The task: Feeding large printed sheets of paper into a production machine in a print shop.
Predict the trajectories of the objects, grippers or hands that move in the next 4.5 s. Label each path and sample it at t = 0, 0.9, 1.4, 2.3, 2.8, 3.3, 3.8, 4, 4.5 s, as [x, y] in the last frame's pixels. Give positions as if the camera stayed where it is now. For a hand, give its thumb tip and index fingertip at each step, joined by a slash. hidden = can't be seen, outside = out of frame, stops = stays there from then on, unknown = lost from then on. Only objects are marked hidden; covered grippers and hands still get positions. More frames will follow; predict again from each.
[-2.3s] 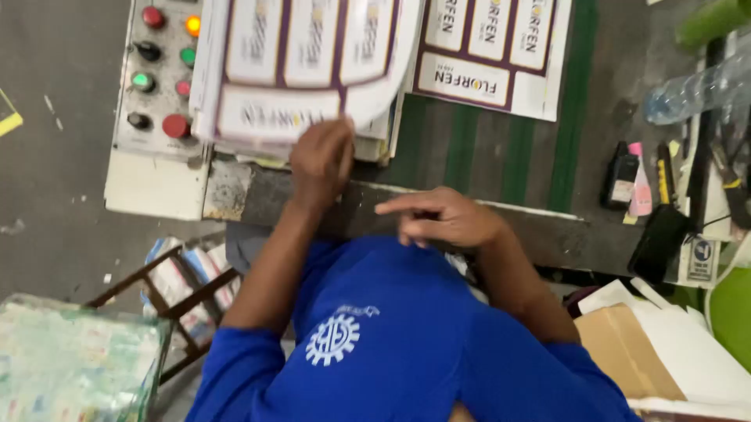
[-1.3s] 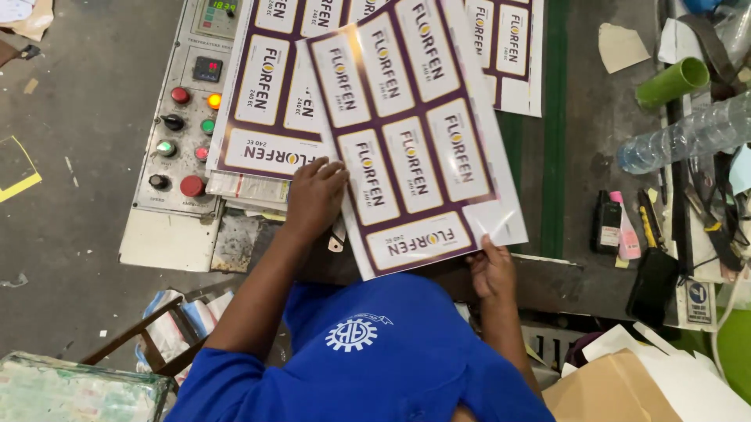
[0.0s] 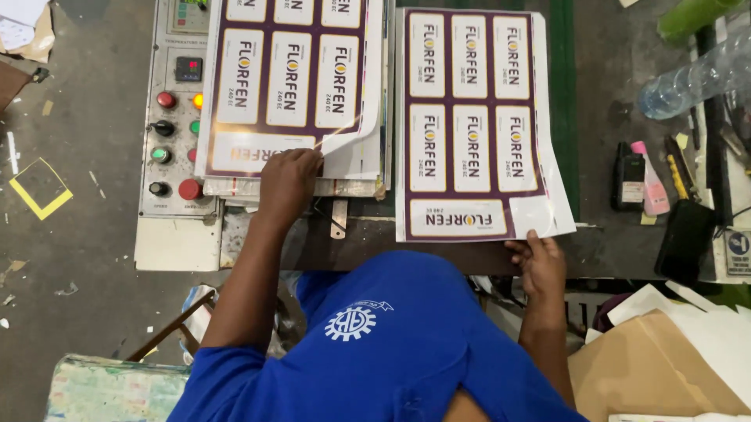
printed FLORFEN label sheet: [479, 127] [447, 54] [447, 54] [447, 54] hidden hidden hidden hidden hidden
printed FLORFEN label sheet: [293, 82] [288, 87] [319, 121] [393, 123] [474, 127] [480, 132] [471, 127] [469, 110] [466, 57]
printed FLORFEN label sheet: hidden hidden hidden [302, 123] [303, 117] [294, 110] [294, 125] [292, 115] [303, 88]
left hand: [319, 164]/[319, 162] [313, 169]/[310, 165] [386, 206]/[388, 192] [349, 184]/[326, 156] [283, 152]/[251, 125] [338, 206]/[323, 160] [336, 201]/[338, 183] [333, 192]/[335, 182] [340, 187]/[344, 175]
right hand: [533, 233]/[529, 229] [513, 168]/[510, 166] [420, 212]/[413, 201] [515, 202]/[507, 199] [558, 226]/[555, 219] [560, 233]/[556, 231] [530, 204]/[527, 200] [525, 182]/[520, 182] [501, 197]/[502, 187]

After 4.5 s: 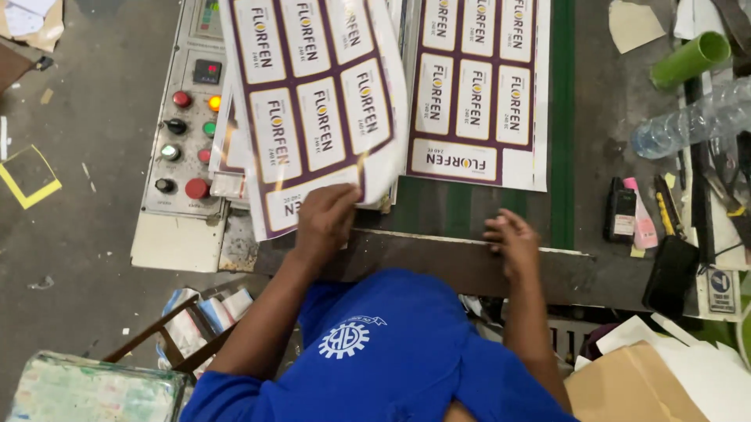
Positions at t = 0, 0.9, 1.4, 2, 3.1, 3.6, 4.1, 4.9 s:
printed FLORFEN label sheet: [317, 105] [410, 151] [472, 153] [479, 167] [480, 141] hidden hidden [472, 62]
printed FLORFEN label sheet: [303, 88] [303, 88] [303, 88] [339, 109] [335, 108] [328, 89] stops
left hand: [350, 203]/[355, 191] [339, 186]/[340, 170] [339, 195]/[329, 168] [333, 164]/[327, 164] [346, 198]/[340, 183] [350, 210]/[345, 199] [343, 204]/[338, 197] [339, 215]/[339, 200]
right hand: [500, 220]/[501, 211] [485, 233]/[482, 228] [526, 253]/[522, 250] [533, 267]/[528, 263] [536, 215]/[538, 227] unknown

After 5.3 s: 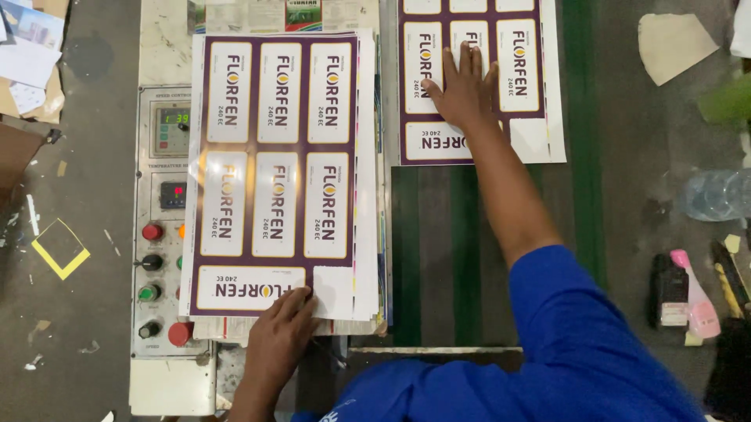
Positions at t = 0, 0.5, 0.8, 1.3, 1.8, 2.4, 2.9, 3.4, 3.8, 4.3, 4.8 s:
printed FLORFEN label sheet: [282, 173] [278, 173] [245, 226] [401, 195] [469, 238] [454, 253] outside stops
printed FLORFEN label sheet: hidden hidden hidden [186, 310] [242, 264] [250, 249] [242, 265] outside outside outside outside
left hand: [311, 322]/[312, 301] [261, 277]/[258, 274] [319, 283]/[317, 274] [341, 297]/[332, 271] [288, 303]/[288, 288] [280, 300]/[278, 297] [301, 311]/[299, 304] [370, 332]/[368, 315] [302, 271]/[285, 243] [299, 277]/[293, 256] [276, 266]/[265, 268]
right hand: [425, 83]/[450, 50] [434, 192]/[442, 167] [380, 277]/[371, 252] [513, 262]/[508, 255] [549, 272]/[545, 268] [526, 221]/[523, 220] [458, 270]/[456, 254] [428, 288]/[423, 281] [497, 292]/[494, 286] [560, 317]/[561, 309] [556, 337]/[555, 329]

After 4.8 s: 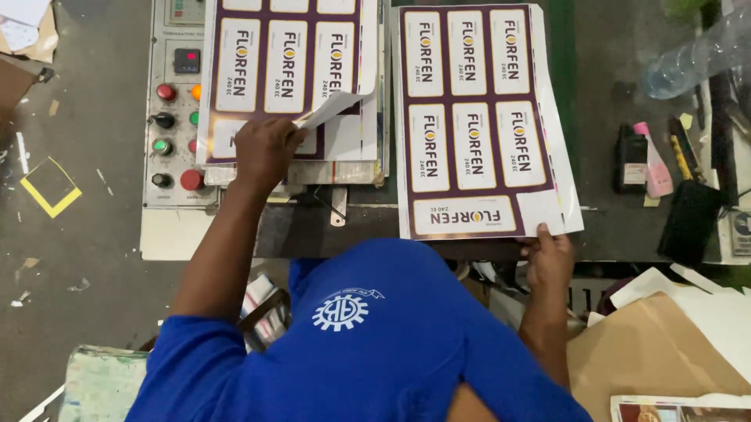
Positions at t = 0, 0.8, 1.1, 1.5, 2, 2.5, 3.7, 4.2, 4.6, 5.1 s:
printed FLORFEN label sheet: [483, 123] outside stops
printed FLORFEN label sheet: [287, 76] [260, 24] [255, 6] [166, 11] [229, 69] [380, 101] [448, 94] [443, 69] [286, 92] [286, 92]
printed FLORFEN label sheet: hidden hidden hidden hidden [151, 84] [151, 84] [289, 74] [252, 40] [107, 83] [199, 122]
left hand: [304, 134]/[293, 137] [276, 120]/[266, 123] [228, 88]/[227, 88] [366, 171]/[371, 154] [393, 205]/[392, 184] [316, 170]/[297, 134] [278, 129]/[274, 131] [267, 128]/[266, 121] [244, 110]/[241, 107] [361, 172]/[362, 157]
right hand: [542, 224]/[540, 221] [519, 167]/[516, 164] [501, 188]/[497, 180] [407, 187]/[405, 172] [438, 183]/[432, 179] [514, 199]/[515, 188] [530, 195]/[528, 191] [525, 160]/[525, 154] [522, 166]/[513, 163] [398, 167]/[392, 153]

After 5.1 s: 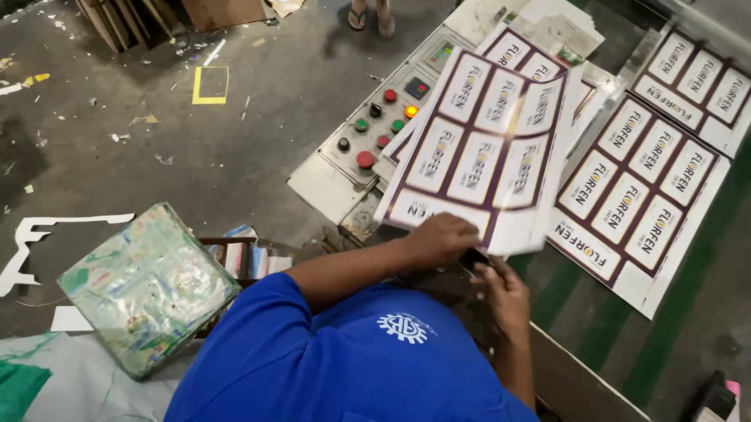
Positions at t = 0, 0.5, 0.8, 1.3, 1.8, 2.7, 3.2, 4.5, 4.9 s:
printed FLORFEN label sheet: [481, 152] [447, 177] [465, 191] [543, 220] [584, 286] [613, 261] [605, 248] [657, 164] [674, 148]
printed FLORFEN label sheet: [522, 59] [522, 59] [522, 59] [522, 59] [522, 59] [615, 159] [553, 134] [616, 102] [651, 87]
left hand: [465, 252]/[474, 242] [459, 294]/[462, 278] [447, 236]/[453, 222] [444, 216]/[444, 185] [433, 205]/[438, 204] [442, 188]/[434, 187] [429, 194]/[433, 192] [419, 187]/[419, 185] [433, 190]/[433, 186]
right hand: [489, 269]/[488, 256] [490, 285]/[487, 282] [525, 294]/[523, 287] [592, 327]/[584, 318] [638, 378]/[626, 372] [610, 379]/[607, 373] [590, 337]/[581, 337] [563, 225]/[583, 225] [572, 204]/[595, 198]

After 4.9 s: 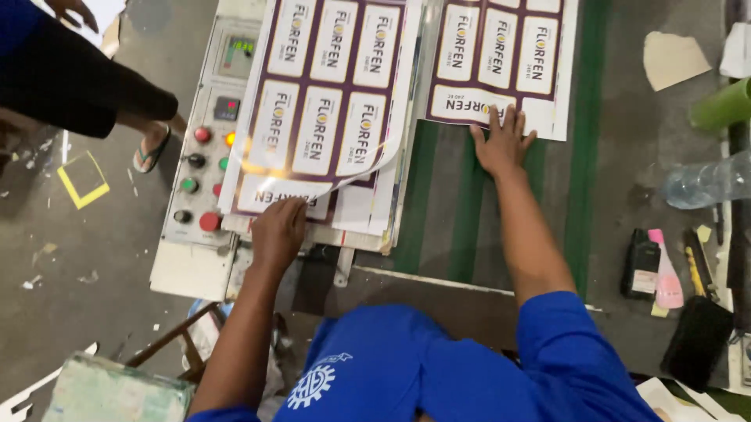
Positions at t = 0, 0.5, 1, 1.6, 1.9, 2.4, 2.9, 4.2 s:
printed FLORFEN label sheet: [502, 61] [420, 58] [420, 58] [420, 58] [420, 58] [420, 58] hidden hidden
printed FLORFEN label sheet: [329, 100] [218, 144] [297, 184] [496, 168] [522, 160] [504, 135] [510, 123] [492, 46]
printed FLORFEN label sheet: hidden hidden [324, 113] [324, 113] [324, 113] [326, 91] [336, 129] [328, 167]
left hand: [304, 207]/[302, 202] [311, 195]/[311, 188] [379, 259]/[382, 249] [347, 225]/[340, 187] [339, 227]/[336, 194] [332, 196]/[328, 193] [327, 212]/[325, 210] [397, 278]/[402, 267]
right hand: [472, 127]/[494, 106] [439, 181]/[441, 166] [425, 227]/[419, 227] [546, 271]/[544, 264] [548, 251]/[544, 246] [533, 226]/[530, 217] [527, 189]/[522, 185] [430, 248]/[423, 255]

